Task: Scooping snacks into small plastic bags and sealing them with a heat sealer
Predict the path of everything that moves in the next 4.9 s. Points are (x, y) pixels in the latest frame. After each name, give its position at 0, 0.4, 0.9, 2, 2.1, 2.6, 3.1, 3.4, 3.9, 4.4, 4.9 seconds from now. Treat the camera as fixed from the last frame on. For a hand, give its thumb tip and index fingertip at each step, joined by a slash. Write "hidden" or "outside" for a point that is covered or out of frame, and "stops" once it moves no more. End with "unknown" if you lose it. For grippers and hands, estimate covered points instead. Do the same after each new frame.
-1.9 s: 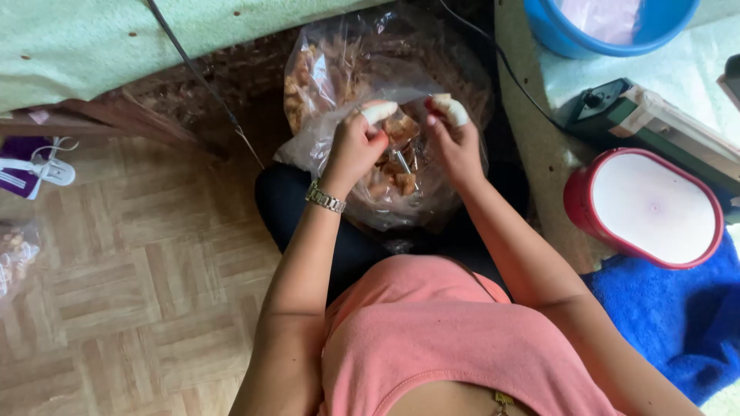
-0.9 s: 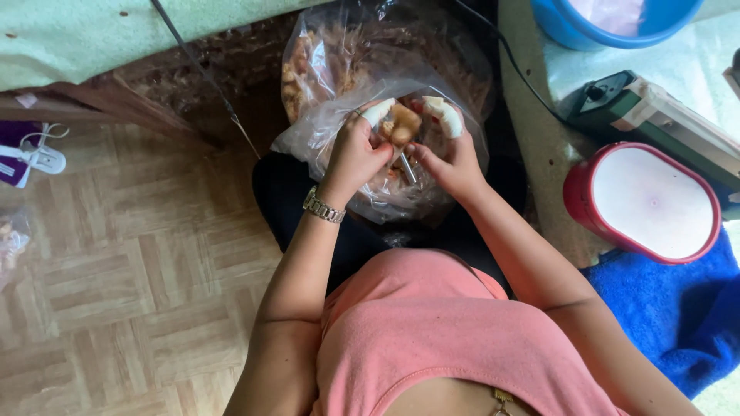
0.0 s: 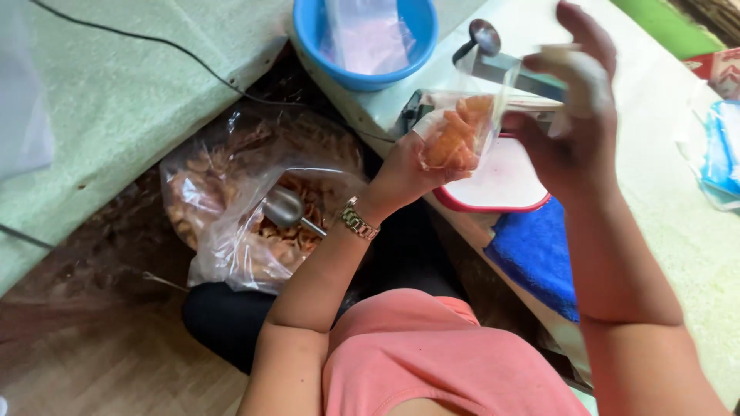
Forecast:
small clear plastic snack bag: (462, 125) (461, 134) (194, 257) (289, 239) (282, 245) (247, 262) (241, 273) (246, 267) (278, 244) (291, 241) (314, 261)
long orange snack piece: hidden hidden hidden (282, 211) (281, 205) (282, 234) hidden hidden hidden hidden hidden
rounded golden snack piece: hidden hidden hidden hidden hidden hidden hidden (290, 241) (277, 208) (297, 208) (305, 234)
left hand: (463, 177)/(464, 152) (464, 178)/(451, 129) (247, 266)/(203, 252) (299, 267)/(271, 236) (294, 265)/(264, 237) (274, 269)/(238, 254) (262, 285)/(225, 270) (274, 279)/(237, 263) (290, 276)/(267, 243) (308, 269)/(279, 239) (322, 299)/(322, 256)
right hand: (489, 119)/(528, 63) (500, 159)/(472, 131) (305, 245)/(299, 234) (295, 192)/(279, 179) (298, 186)/(285, 174) (288, 223)/(291, 212) (303, 247)/(305, 251) (297, 244)/(286, 234) (292, 202)/(289, 186) (308, 208)/(308, 190) (312, 223)/(311, 217)

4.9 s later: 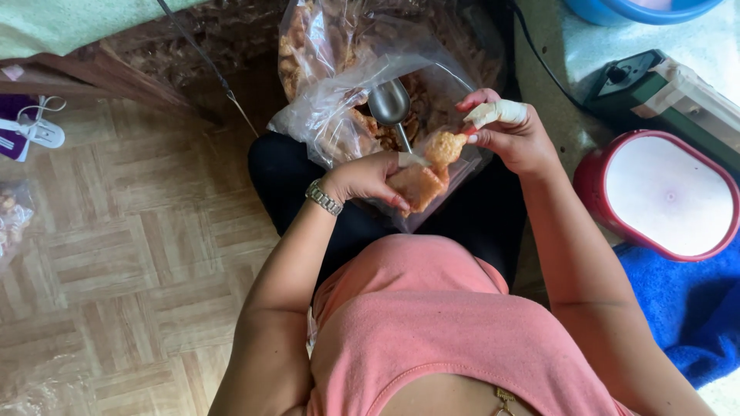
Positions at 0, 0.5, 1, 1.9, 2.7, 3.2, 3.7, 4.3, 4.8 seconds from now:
small clear plastic snack bag: (428, 179) (433, 145) (443, 162) (623, 124) outside outside outside outside outside
left hand: (408, 218)/(429, 177) (400, 182)/(417, 138) (415, 193)/(441, 156) (593, 177)/(628, 127) outside outside outside outside outside
right hand: (461, 141)/(465, 134) (477, 146)/(474, 122) (485, 164)/(475, 148) (694, 184)/(685, 115) outside outside outside outside outside

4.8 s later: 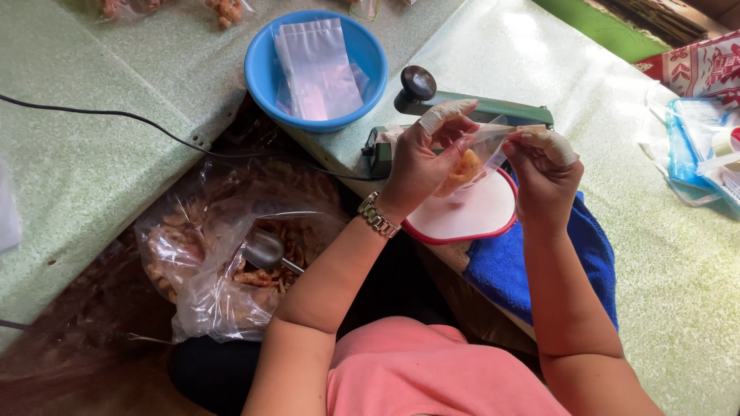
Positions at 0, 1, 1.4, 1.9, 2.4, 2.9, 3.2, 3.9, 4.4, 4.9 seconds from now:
small clear plastic snack bag: (468, 162) (413, 166) (467, 169) (469, 171) (469, 171) (469, 171) (469, 171) (469, 171) (473, 181) hidden
green heat sealer with knobbed lever: (480, 109) (480, 109) (477, 105) (471, 114) (470, 112) (464, 107) (462, 108) (473, 116) (472, 115) (465, 102)
left hand: (478, 141)/(477, 109) (363, 149)/(357, 122) (427, 118)/(434, 107) (421, 101)/(440, 96) (473, 56)/(449, 80) (467, 50)/(450, 83) (466, 51)/(449, 82) (413, 138)/(401, 115) (456, 214)/(464, 185) unknown
right hand: (503, 145)/(513, 140) (419, 96)/(408, 103) (485, 99)/(473, 100) (476, 98)/(480, 103) (473, 103)/(474, 105) (475, 100)/(477, 108) (475, 101)/(480, 107) (468, 94)/(474, 89) (473, 92)/(476, 89) (478, 88)/(481, 84)

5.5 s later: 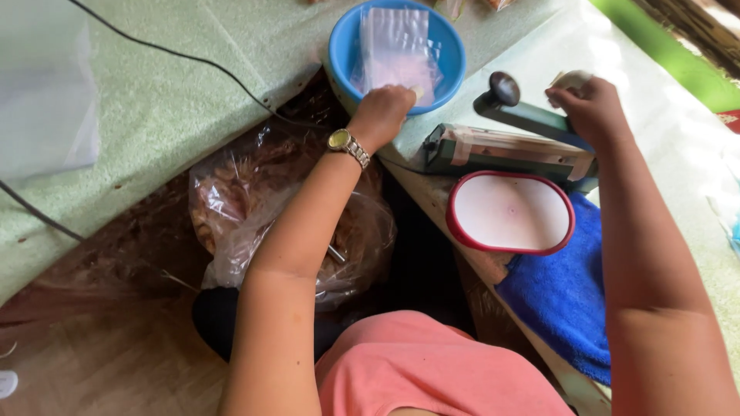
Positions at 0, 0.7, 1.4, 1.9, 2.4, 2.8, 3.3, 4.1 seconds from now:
small clear plastic snack bag: (395, 55) (243, 217) (206, 295) (264, 285) (235, 303) (207, 320) (212, 309) (208, 294)
metal scoop: (332, 248) (332, 248) (314, 232) (287, 246) (307, 256) (298, 270) (294, 261) (285, 251)
left hand: (396, 106)/(402, 109) (212, 202)/(202, 199) (197, 295)/(182, 288) (264, 282)/(257, 273) (269, 300)/(270, 305) (206, 306)/(205, 316) (191, 305)/(187, 291) (186, 304)/(167, 281)
right hand: (549, 91)/(553, 88) (328, 247)/(326, 240) (343, 227)/(346, 224) (321, 242)/(322, 239) (339, 246)/(342, 242) (329, 267)/(328, 257) (323, 261)/(329, 252) (314, 259)/(308, 250)

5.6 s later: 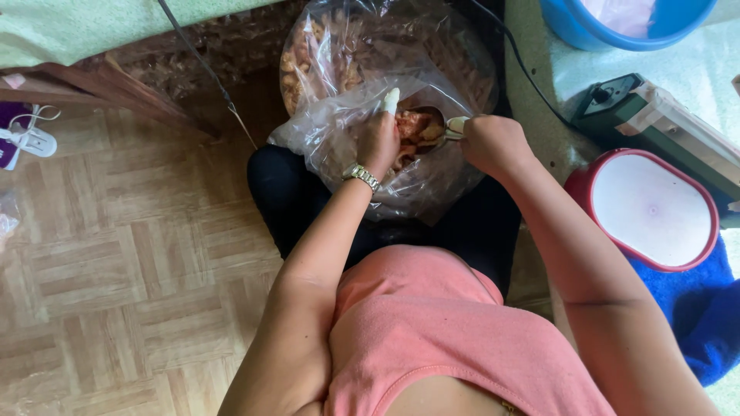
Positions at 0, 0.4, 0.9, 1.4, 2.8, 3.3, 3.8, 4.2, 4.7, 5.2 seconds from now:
small clear plastic snack bag: (402, 133) (408, 130) (392, 129) (386, 131) outside outside (737, 154) (665, 142) (693, 195) (698, 187)
metal scoop: (424, 127) (424, 118) (453, 119) (407, 123) stops
green heat sealer with knobbed lever: (671, 129) (671, 129) (671, 129) (671, 129) (671, 129) (671, 129) (671, 129) (671, 129) (676, 146) (678, 153)
left hand: (395, 121)/(396, 99) (400, 115)/(399, 110) (378, 111)/(380, 94) (379, 98)/(393, 34) outside outside (709, 83)/(717, 45) (637, 72)/(651, 43) outside (734, 93)/outside
right hand: (465, 146)/(478, 143) (471, 123)/(476, 130) (504, 136)/(527, 141) (425, 143)/(424, 114) outside outside outside (738, 59)/(702, 52) outside outside

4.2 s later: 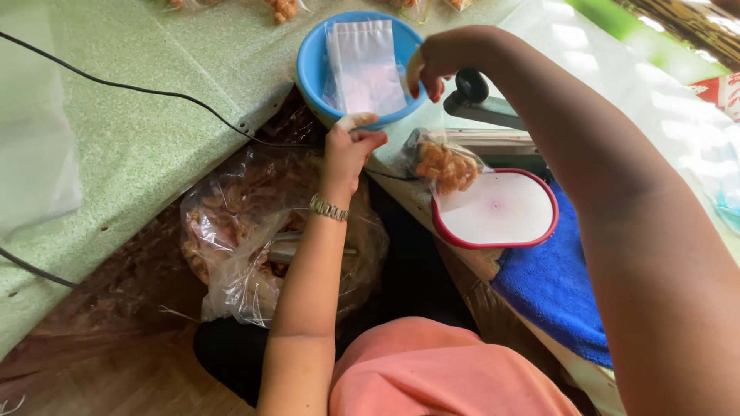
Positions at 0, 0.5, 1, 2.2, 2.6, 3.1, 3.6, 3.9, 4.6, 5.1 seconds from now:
small clear plastic snack bag: (442, 162) (502, 172) (500, 165) (500, 165) (500, 165) (501, 170) (547, 153) hidden hidden hidden
small clear plastic snack bag: (365, 67) (365, 67) (365, 67) (365, 67) (365, 67) (365, 67) (365, 67) (365, 67) (360, 137) (243, 325)
metal scoop: (284, 248) (284, 248) (284, 248) (284, 248) (284, 248) (284, 248) (284, 248) (284, 248) (284, 248) (305, 258)
green heat sealer with knobbed lever: (503, 116) (508, 117) (509, 124) (512, 131) (517, 122) (512, 114) (523, 111) stops
left hand: (384, 138)/(377, 117) (468, 113)/(470, 106) (465, 99)/(469, 84) (508, 48)/(492, 67) (507, 45)/(487, 47) (510, 184)/(486, 136) (473, 158)/(492, 140) (431, 55)/(400, 48) (326, 156)/(325, 134) (225, 320)/(217, 316)
right hand: (436, 90)/(417, 98) (519, 99)/(499, 97) (518, 95)/(505, 93) (514, 96)/(519, 101) (516, 98)/(507, 88) (516, 93)/(513, 83) (525, 90)/(520, 83) (523, 90)/(518, 80) (553, 72)/(547, 64) (344, 267)/(344, 256)

